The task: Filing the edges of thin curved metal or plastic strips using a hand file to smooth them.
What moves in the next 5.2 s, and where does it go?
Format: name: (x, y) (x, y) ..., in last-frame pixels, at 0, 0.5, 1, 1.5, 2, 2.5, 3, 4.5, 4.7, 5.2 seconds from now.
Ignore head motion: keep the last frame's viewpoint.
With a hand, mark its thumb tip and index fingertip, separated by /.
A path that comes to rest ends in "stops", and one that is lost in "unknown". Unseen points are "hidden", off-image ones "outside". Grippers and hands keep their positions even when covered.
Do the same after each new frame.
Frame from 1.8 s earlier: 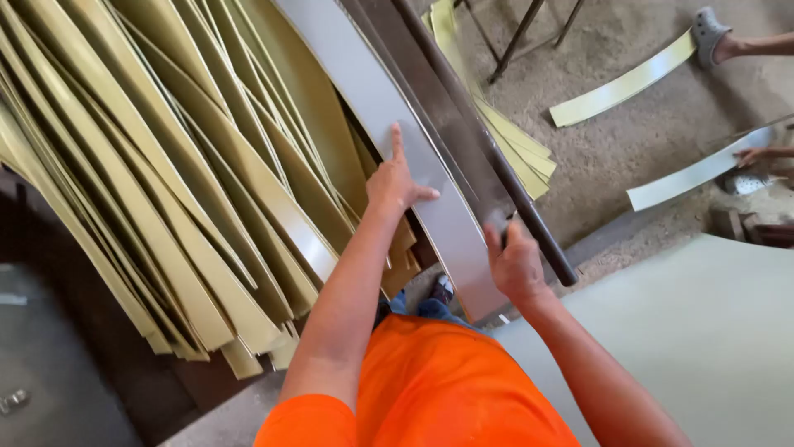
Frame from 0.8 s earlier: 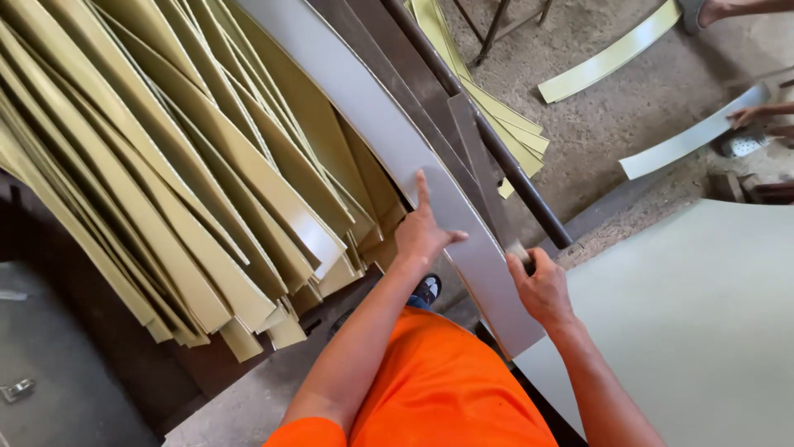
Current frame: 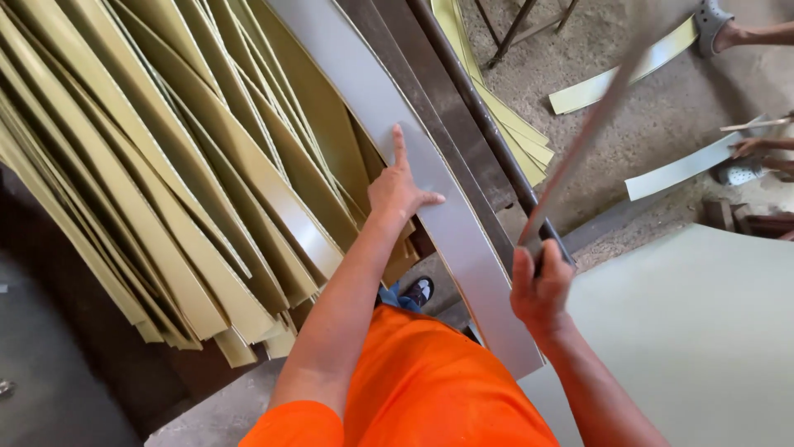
flat metal file with black offset handle: (576, 155) (478, 187) (568, 85) (448, 143) (477, 186) (497, 218) (489, 143) (439, 77) (423, 42) outside
curved grey strip with yellow underside: (416, 159) (418, 159) (420, 165) (424, 162) (457, 223) (468, 246) (465, 244) (455, 219) (453, 216) (451, 214)
left hand: (443, 203)/(391, 125) (442, 200)/(389, 124) (412, 159)/(359, 83) (420, 160)/(366, 86) (445, 202)/(396, 128) (433, 179)/(380, 102) (429, 180)/(374, 107) (407, 137)/(349, 62) stops
right hand: (518, 248)/(532, 266) (501, 246)/(519, 262) (491, 203)/(505, 218) (475, 204)/(496, 216) (497, 242)/(515, 259) (505, 279)/(526, 298) (496, 227)/(517, 246) (455, 153)/(478, 165) (450, 122)/(474, 139) (432, 95)/(452, 115)

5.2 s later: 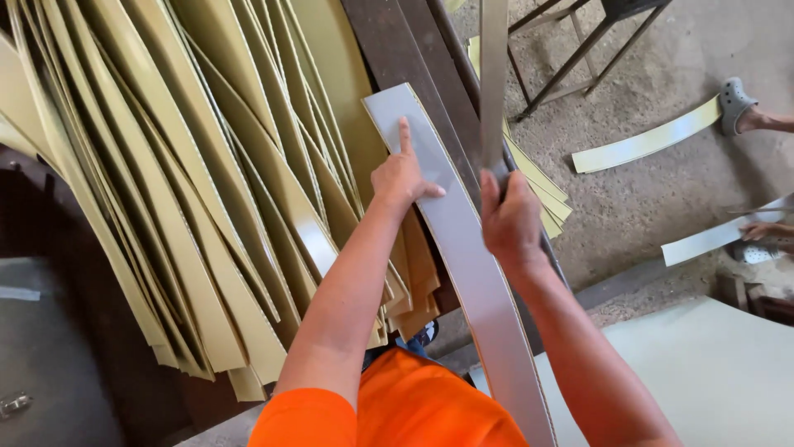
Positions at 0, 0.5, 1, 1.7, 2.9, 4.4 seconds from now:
flat metal file with black offset handle: (493, 106) (487, 190) (526, 209) (530, 223) (476, 191) (480, 254)
curved grey strip with yellow underside: (481, 283) (485, 286) (495, 293) (531, 247) hidden hidden
left hand: (444, 200)/(394, 120) (444, 198)/(392, 120) (442, 197)/(391, 116) (509, 122)/(469, 73) (418, 230)/(389, 210) outside/(246, 424)
right hand: (484, 175)/(498, 191) (498, 231)/(519, 248) (530, 242)/(541, 260) (595, 311)/(592, 310) (483, 210)/(489, 205) (468, 280)/(491, 266)

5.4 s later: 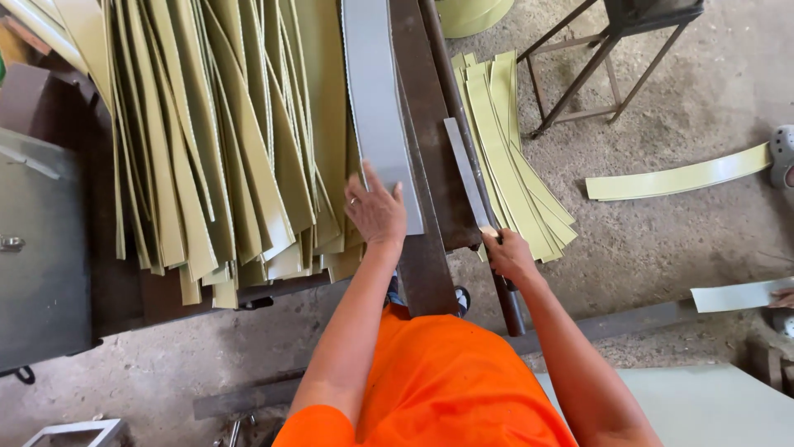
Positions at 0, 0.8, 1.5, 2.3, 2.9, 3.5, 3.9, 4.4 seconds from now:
flat metal file with black offset handle: (475, 199) (487, 268) (484, 263) (493, 286) (466, 238) (523, 210) (546, 197) (560, 152)
curved grey strip with yellow underside: (370, 75) (385, 66) (386, 70) (389, 77) (387, 71) (394, 63) (381, 60) (384, 57)
left hand: (397, 181)/(361, 175) (427, 159)/(425, 132) (424, 158)/(422, 129) (426, 154)/(423, 127) (422, 154)/(414, 125) (425, 158)/(420, 137) (424, 153)/(418, 124) (424, 151)/(417, 121)
right hand: (484, 236)/(492, 247) (509, 309)/(522, 333) (498, 305)/(506, 326) (504, 326)/(513, 352) (472, 280)/(481, 301) (526, 251)/(529, 276) (550, 247)/(536, 255) (525, 223)/(517, 247)

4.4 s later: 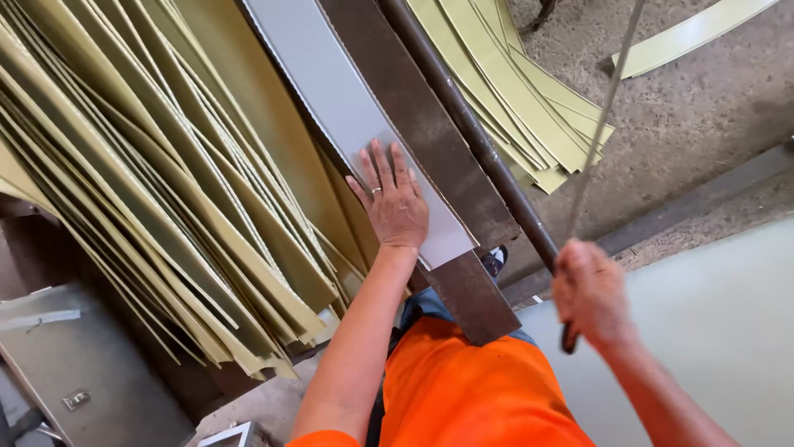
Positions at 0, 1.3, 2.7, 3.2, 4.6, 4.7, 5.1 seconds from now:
flat metal file with black offset handle: (588, 174) (530, 218) (514, 304) (555, 278) (517, 259) (513, 240) (562, 286)
curved grey strip with yellow underside: (320, 77) (342, 113) (375, 175) (382, 189) (385, 169) (382, 175) (403, 221)
left hand: (410, 175)/(390, 142) (440, 206)/(421, 175) (425, 217)/(411, 190) (419, 206)/(399, 179) (417, 196)/(405, 166) (418, 198)/(405, 169) (410, 228)/(386, 204)
right hand: (556, 257)/(551, 283) (506, 284)/(546, 286) (529, 333)/(546, 359) (564, 329)/(574, 339) (527, 311)/(547, 336) (503, 300)/(540, 308) (552, 348)/(583, 357)

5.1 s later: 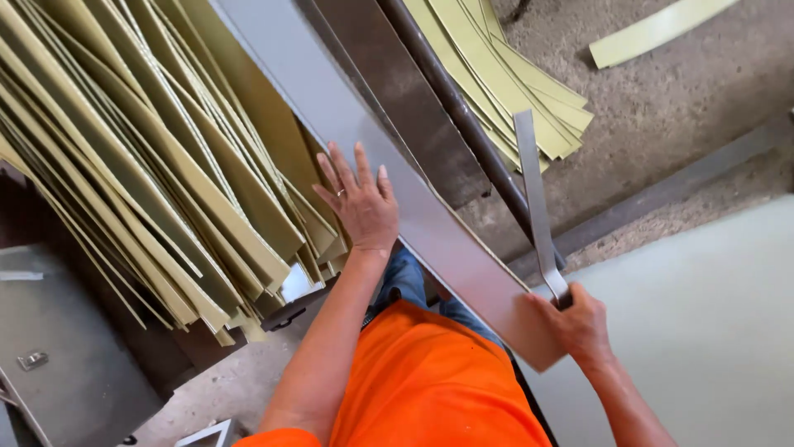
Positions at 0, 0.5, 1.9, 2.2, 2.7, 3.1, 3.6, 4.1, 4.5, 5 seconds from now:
flat metal file with black offset handle: (541, 236) (540, 275) (565, 259) (525, 261) (520, 237) (461, 260) (485, 197) (495, 215) (550, 278) (544, 281)
curved grey strip with yellow underside: (378, 168) (395, 204) (413, 212) (412, 217) (403, 220) (405, 218) (407, 216) (428, 243) (462, 282) (452, 286)
left hand: (384, 173)/(360, 148) (407, 190)/(396, 156) (410, 189)/(395, 157) (409, 188)/(395, 157) (380, 151)/(362, 121) (375, 139)/(360, 106) (377, 141)/(362, 109) (383, 148)/(369, 118) (390, 176)/(370, 146) (392, 174)/(373, 144)
right hand: (532, 298)/(563, 306) (532, 337)/(564, 351) (567, 285)/(573, 319) (537, 286)/(548, 316) (537, 283)/(548, 313) (478, 287)/(491, 310) (503, 223)/(509, 263) (480, 269)/(511, 284) (535, 340)/(567, 360) (534, 345)/(567, 362)

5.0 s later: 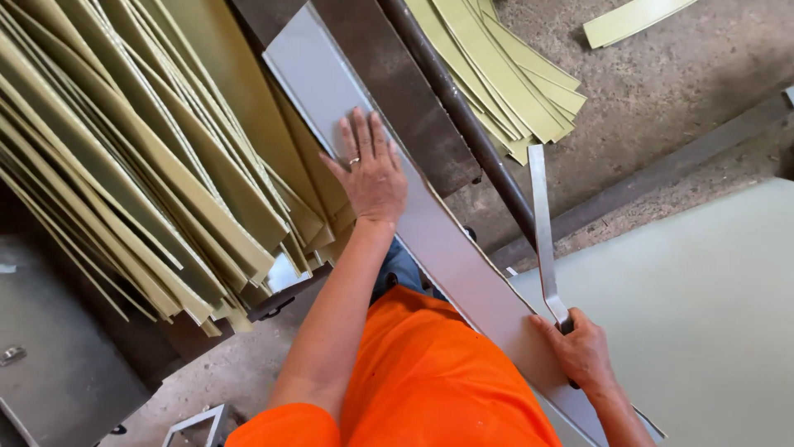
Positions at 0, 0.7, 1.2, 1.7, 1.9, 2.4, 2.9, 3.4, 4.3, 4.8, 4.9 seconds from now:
flat metal file with black offset handle: (546, 258) (534, 267) (484, 244) (542, 155) (464, 222) (526, 133) (533, 81) (425, 130) (469, 55) (405, 114) (430, 82)
curved grey strip with yellow underside: (453, 261) (448, 254) (447, 256) (444, 251) (445, 252) (446, 232) (435, 220) (443, 221) stops
left hand: (393, 144)/(374, 112) (396, 147)/(382, 112) (398, 145)/(382, 111) (397, 144)/(382, 111) (398, 143)/(384, 110) (367, 79)/(353, 44) (366, 78)/(351, 43) (364, 73)/(350, 40) (359, 69)/(339, 34) stops
right hand: (534, 322)/(567, 339) (544, 285)/(546, 311) (520, 281)/(533, 310) (545, 222)/(544, 266) (491, 253)/(505, 282) (535, 188)/(539, 228) (522, 148)/(515, 197) (451, 171)/(463, 196) (459, 132)/(459, 166) (428, 147)/(446, 176) (443, 122)/(456, 157)

